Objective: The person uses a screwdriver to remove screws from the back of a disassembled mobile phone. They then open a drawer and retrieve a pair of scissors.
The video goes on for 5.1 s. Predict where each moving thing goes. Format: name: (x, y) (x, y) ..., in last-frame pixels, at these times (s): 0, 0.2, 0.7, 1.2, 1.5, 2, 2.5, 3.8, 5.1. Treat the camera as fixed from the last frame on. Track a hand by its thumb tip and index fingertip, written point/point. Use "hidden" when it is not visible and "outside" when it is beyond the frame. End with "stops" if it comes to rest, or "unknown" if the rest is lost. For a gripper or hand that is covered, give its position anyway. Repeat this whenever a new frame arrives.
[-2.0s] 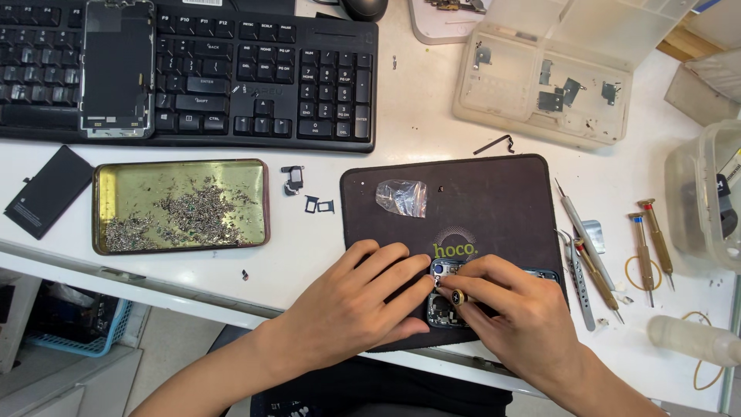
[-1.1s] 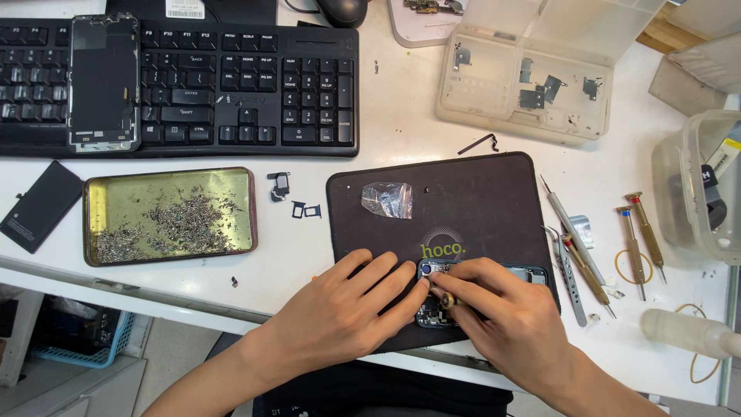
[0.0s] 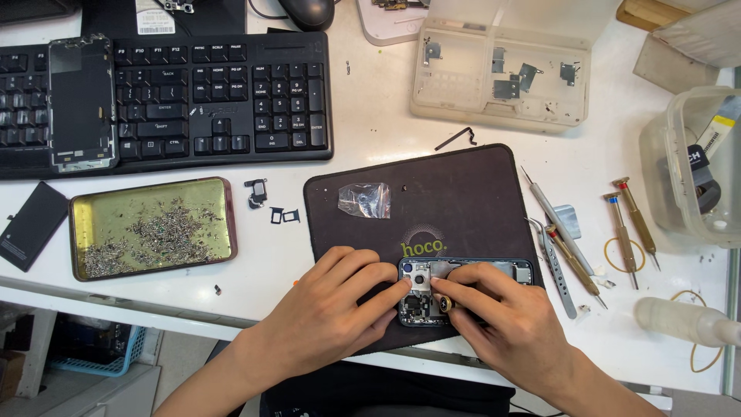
brass screwdriver with black cap: (440, 300) (451, 298) (524, 315) (612, 261) (608, 239) (577, 249) stops
brass screwdriver with red band: (575, 265) (575, 265) (575, 265) (575, 265) (575, 265) (569, 252) (578, 262) (362, 175) (457, 233)
small clear zip bag: (365, 200) (365, 200) (365, 200) (365, 200) (365, 200) (365, 200) (376, 187) (382, 104) (382, 104)
left hand: (391, 317)/(405, 286) (392, 318)/(404, 285) (394, 313)/(407, 285) (423, 337)/(423, 248) (422, 336)/(426, 255) (344, 244)/(338, 213) (355, 178)/(351, 163) (302, 232)/(295, 222) (401, 262)/(398, 249)
right hand: (451, 307)/(437, 282) (458, 307)/(443, 279) (523, 322)/(516, 289) (588, 277)/(601, 248) (595, 248)/(603, 230) (569, 259)/(579, 244) (574, 261)/(584, 255) (361, 176)/(371, 152) (454, 242)/(467, 191)

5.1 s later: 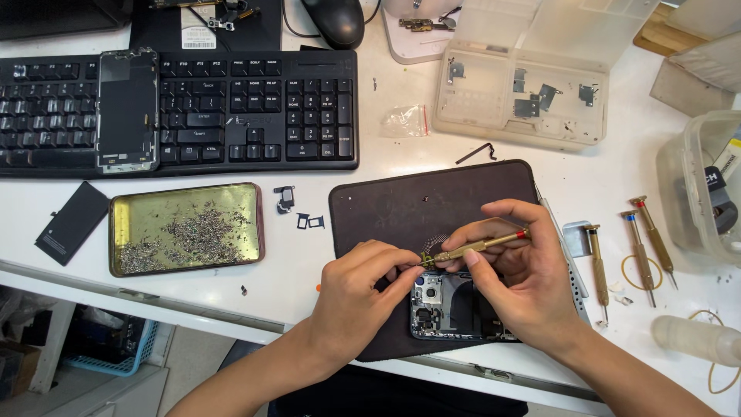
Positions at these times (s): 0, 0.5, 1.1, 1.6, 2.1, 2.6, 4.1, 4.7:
brass screwdriver with red band: (475, 248) (476, 249) (467, 248) (466, 248) (466, 248) (464, 248) (510, 272) (497, 296)
left hand: (418, 274)/(415, 261) (417, 278)/(412, 267) (417, 279)/(415, 272) (417, 281)/(412, 272) (417, 281)/(414, 274) (417, 281)/(413, 274) (413, 321)/(411, 298) (420, 325)/(423, 295)
right hand: (471, 256)/(484, 208) (476, 254)/(489, 210) (469, 249)/(475, 210) (468, 251)/(473, 211) (465, 249)/(469, 212) (467, 250)/(470, 213) (505, 277)/(510, 264) (479, 311)/(481, 291)

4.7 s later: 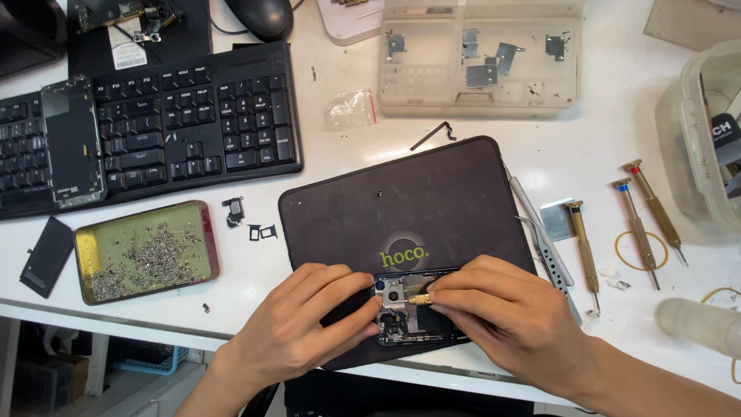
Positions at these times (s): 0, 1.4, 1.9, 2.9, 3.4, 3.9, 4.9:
left hand: (377, 333)/(376, 301) (383, 354)/(376, 305) stops
right hand: (439, 313)/(436, 294) (429, 319)/(421, 301) (435, 316)/(418, 288) (424, 316)/(427, 300) (423, 315)/(425, 301) (415, 310)/(422, 294) (425, 316)/(421, 295)

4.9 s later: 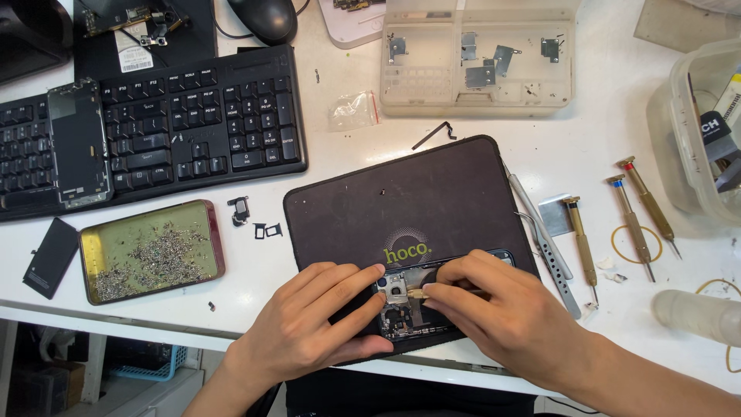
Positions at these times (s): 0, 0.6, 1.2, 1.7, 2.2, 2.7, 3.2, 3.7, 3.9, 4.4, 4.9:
opened blue phone chassis: (447, 295) (450, 296) (451, 297) (456, 309) (460, 321) (452, 305) (440, 299) stops
brass screwdriver with red band: (452, 293) (481, 280) (545, 239) (517, 239) (559, 250) (525, 231) (395, 229) (327, 194) (331, 200) (449, 254) (435, 255)
tiny silver screw: (303, 200) (303, 200) (303, 200) (303, 200) (303, 200) (303, 200) (303, 200) (303, 200) (310, 210) (409, 280) (400, 287)
left hand: (391, 351)/(379, 299) (390, 345)/(381, 272) (408, 346)/(397, 238) (407, 348)/(398, 240) (404, 347)/(393, 240) (401, 344)/(392, 240) (397, 350)/(386, 268) (363, 346)/(352, 320) (358, 344)/(350, 320) (380, 311)/(373, 287) (385, 304)/(377, 294)
right hand: (434, 312)/(431, 291) (472, 293)/(475, 275) (552, 244)/(561, 190) (532, 238)/(533, 199) (585, 242)/(570, 197) (539, 226)/(538, 194) (396, 236)/(403, 211) (324, 193)/(329, 175) (326, 198)/(332, 173) (454, 251)/(468, 192) (443, 249)/(448, 198)

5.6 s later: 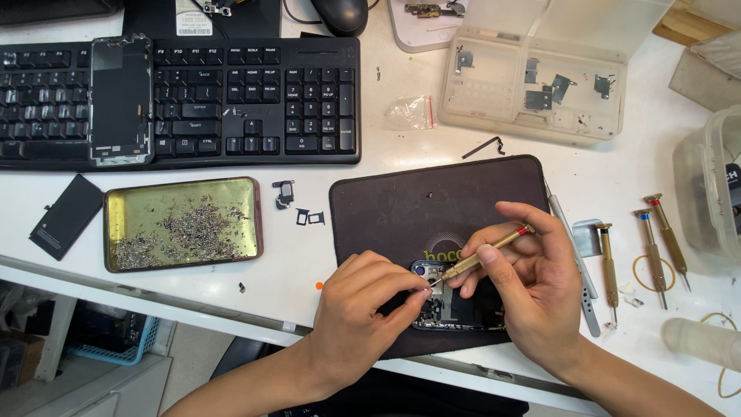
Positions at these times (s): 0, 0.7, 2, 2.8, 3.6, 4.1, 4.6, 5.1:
brass screwdriver with red band: (480, 256) (480, 257) (500, 292) (494, 287) stops
left hand: (425, 298)/(421, 288) (428, 298)/(424, 289) (424, 347)/(433, 253) (431, 338)/(427, 292) stops
right hand: (489, 251)/(498, 207) (487, 255)/(498, 208) (489, 304)/(494, 294) (482, 302)/(484, 285) (480, 302)/(483, 287) (475, 302)/(479, 286) (475, 302)/(474, 282) (470, 300)/(470, 284)

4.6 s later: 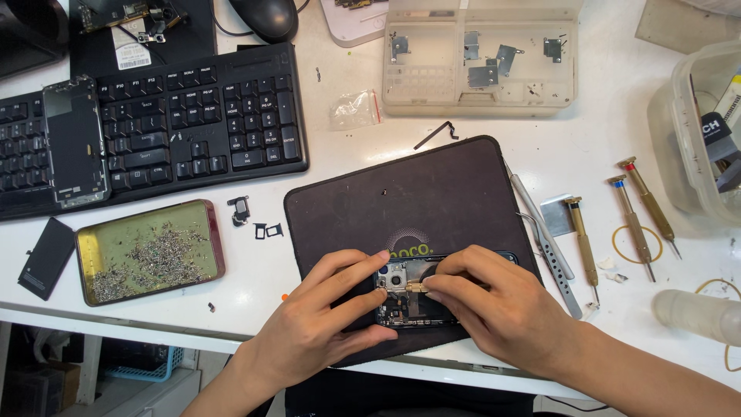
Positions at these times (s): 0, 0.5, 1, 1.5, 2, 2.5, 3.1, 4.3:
brass screwdriver with black cap: (585, 249) (585, 249) (585, 249) (585, 249) (585, 249) (585, 249) (477, 196) (404, 247)
brass screwdriver with red band: (450, 286) (451, 287) (449, 287) (448, 286) (625, 250) (612, 237) hidden (597, 259)
left hand: (393, 346)/(384, 303) (394, 347)/(385, 304) (393, 346)/(384, 303) (392, 346)/(383, 302) (396, 343)/(383, 281) (395, 347)/(380, 271) (389, 339)/(373, 275) (366, 295)/(359, 282)
right hand: (437, 304)/(430, 283) (431, 302)/(429, 285) (425, 298)/(427, 282) (423, 301)/(430, 284) (605, 251)/(626, 245) (600, 240)/(607, 225) (490, 173)/(492, 179) (402, 255)/(410, 187)

